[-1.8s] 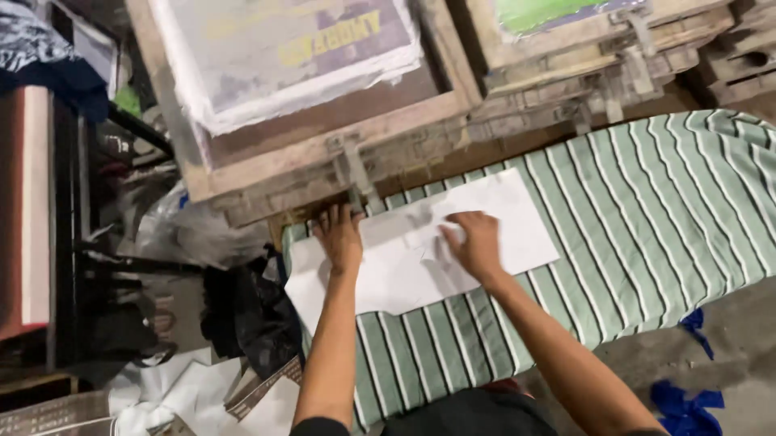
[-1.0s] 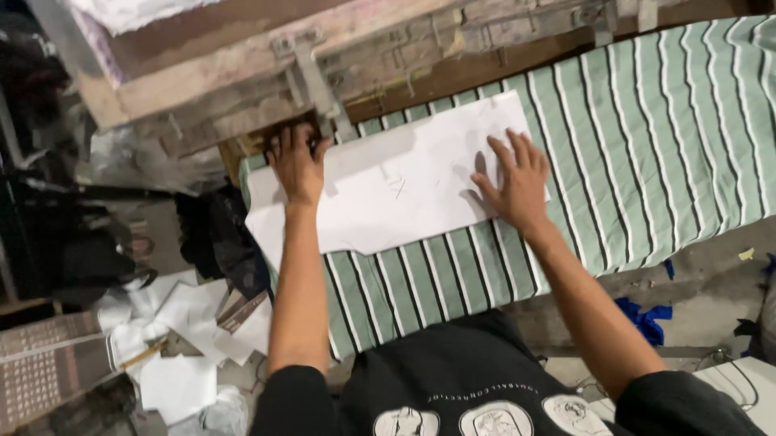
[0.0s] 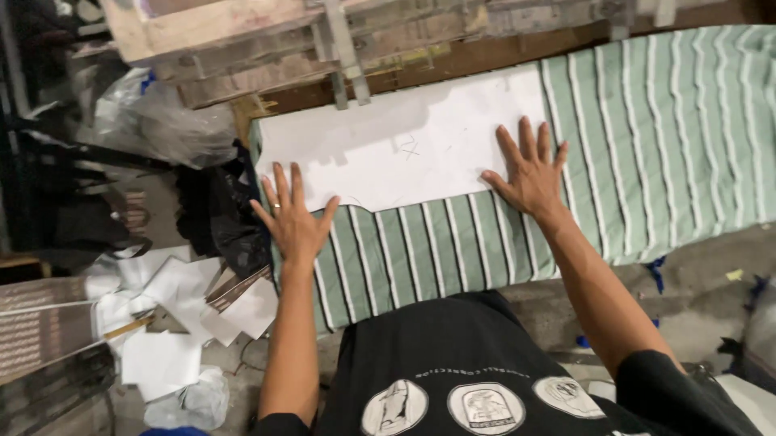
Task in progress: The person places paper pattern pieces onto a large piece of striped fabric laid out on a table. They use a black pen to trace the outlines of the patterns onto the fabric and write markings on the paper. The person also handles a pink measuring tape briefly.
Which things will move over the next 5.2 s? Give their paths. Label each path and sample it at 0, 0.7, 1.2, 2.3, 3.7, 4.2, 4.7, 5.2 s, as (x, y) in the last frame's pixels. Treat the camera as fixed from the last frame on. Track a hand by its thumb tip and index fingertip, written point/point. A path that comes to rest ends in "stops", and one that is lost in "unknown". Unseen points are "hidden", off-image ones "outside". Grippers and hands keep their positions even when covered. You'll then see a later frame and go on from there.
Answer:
large white XL body pattern: (406, 143) (410, 144) (422, 154) hidden hidden hidden hidden hidden
left hand: (337, 199)/(292, 166) (341, 206)/(292, 176) (327, 211)/(285, 183) outside outside outside outside outside
right hand: (482, 175)/(502, 129) (492, 175)/(512, 128) (492, 197)/(520, 160) outside outside outside outside outside

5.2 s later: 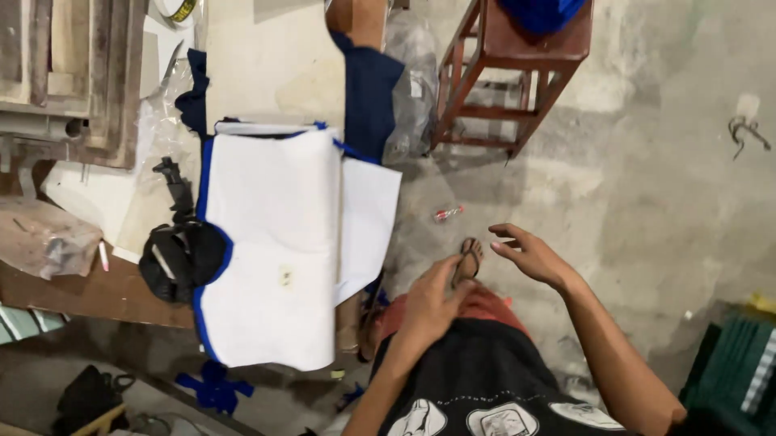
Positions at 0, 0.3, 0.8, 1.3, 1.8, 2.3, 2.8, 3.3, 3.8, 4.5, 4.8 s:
left hand: (467, 285)/(457, 259) (472, 221)/(455, 207) (471, 51)/(456, 39) (477, 64)/(457, 61) (509, 106)/(490, 114) (498, 117)/(496, 119) outside outside outside outside outside
right hand: (491, 246)/(489, 229) (524, 178)/(518, 169) (528, 101)/(520, 99) outside/(513, 10) outside outside outside outside outside outside outside

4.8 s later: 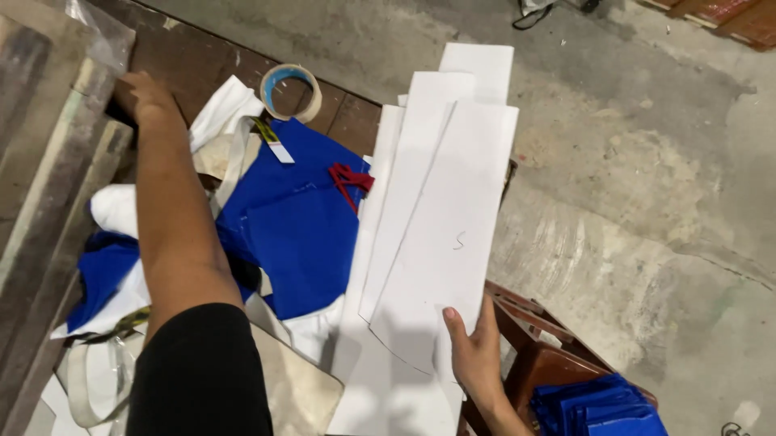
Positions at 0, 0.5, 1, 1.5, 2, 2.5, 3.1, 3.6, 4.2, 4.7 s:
stack of long white paper patterns: (424, 242) (400, 281) (433, 307) (422, 325) stops
left hand: (168, 79)/(161, 74) (189, 66)/(176, 55) outside outside outside outside outside outside outside outside
right hand: (450, 308)/(459, 290) (428, 333)/(442, 317) (446, 347)/(483, 319) outside outside outside outside outside outside outside

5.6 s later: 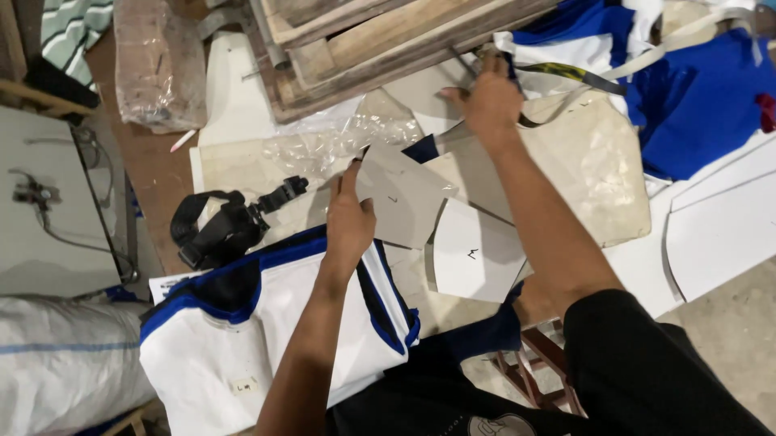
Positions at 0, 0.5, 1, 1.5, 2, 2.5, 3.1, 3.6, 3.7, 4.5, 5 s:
black pen: (467, 67) (553, 70) (707, 179) (549, 298) (499, 313) outside outside outside outside outside outside
gray sleeve pattern marked L: (398, 196) (396, 192) (378, 194) (378, 194) (378, 194) (378, 194) (378, 194) hidden hidden hidden hidden
white sleeve pattern marked XL: (434, 111) (468, 144) (442, 162) (366, 198) (186, 323) outside (58, 383) outside outside outside outside
white sleeve pattern marked S with gray back: (424, 87) (490, 108) (661, 114) (509, 217) (471, 212) (471, 212) (471, 212) hidden hidden hidden hidden
left hand: (366, 202)/(355, 159) (362, 199)/(348, 161) (419, 210)/(425, 193) (353, 247)/(362, 229) (128, 377)/(109, 337) outside (2, 363)/(52, 337) outside outside outside outside
right hand: (444, 95)/(492, 55) (515, 102)/(534, 95) (648, 173)/(639, 195) (539, 252)/(534, 251) (493, 310)/(490, 299) outside outside/(41, 412) outside outside outside outside

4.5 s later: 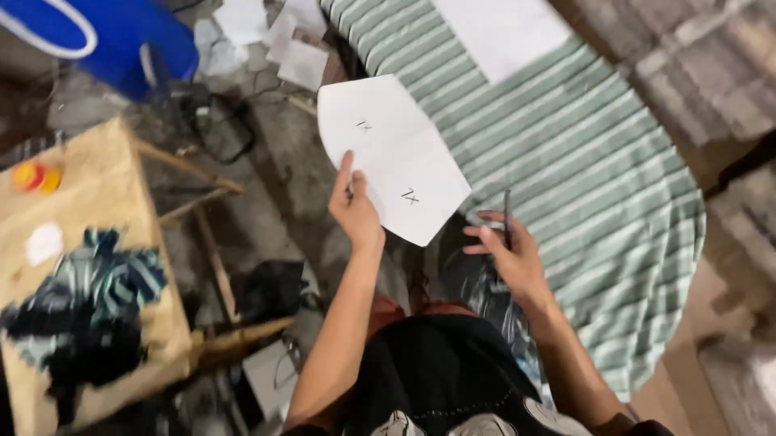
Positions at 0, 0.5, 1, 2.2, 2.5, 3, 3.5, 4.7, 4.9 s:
black pen: (507, 220) (450, 37) (432, 13) (421, 2) (419, 1) (423, 13) stops
white sleeve pattern marked XL: (390, 157) (388, 7) outside outside outside outside outside stops
left hand: (362, 173)/(354, 155) (368, 19)/(359, 8) outside outside outside outside outside outside outside
right hand: (484, 232)/(483, 216) (426, 38)/(440, 42) (414, 20)/(441, 6) (402, 8)/outside (401, 4)/outside (400, 11)/(413, 27) stops

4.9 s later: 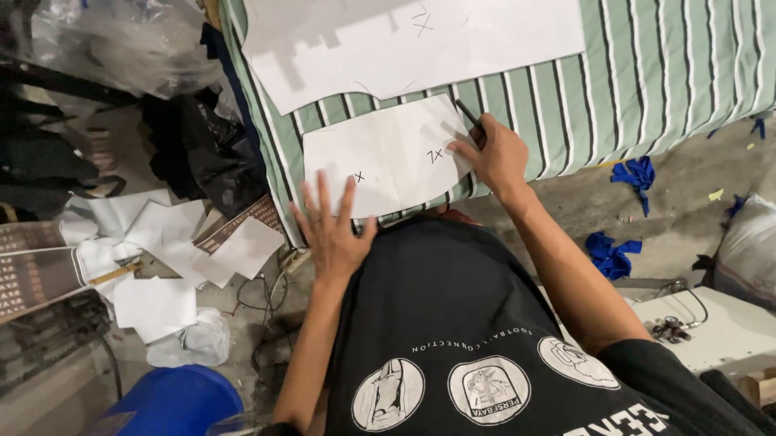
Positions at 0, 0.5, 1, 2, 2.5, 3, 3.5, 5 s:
large white XL body pattern: (415, 36) (415, 36) (415, 36) (415, 36) (415, 36) (415, 36) (415, 36) (435, 4)
black pen: (470, 119) (468, 119) (467, 122) (458, 131) (455, 131) (467, 130) (466, 129) hidden
white sleeve pattern marked XL: (388, 157) (385, 155) (384, 157) (378, 161) (376, 164) (385, 161) (386, 161) (722, 54)
left hand: (372, 217)/(348, 178) (377, 211)/(357, 177) (376, 210)/(357, 178) (378, 223)/(348, 182) (374, 220)/(337, 178) (376, 217)/(320, 176) (376, 218)/(321, 176) (331, 95)/(275, 56)

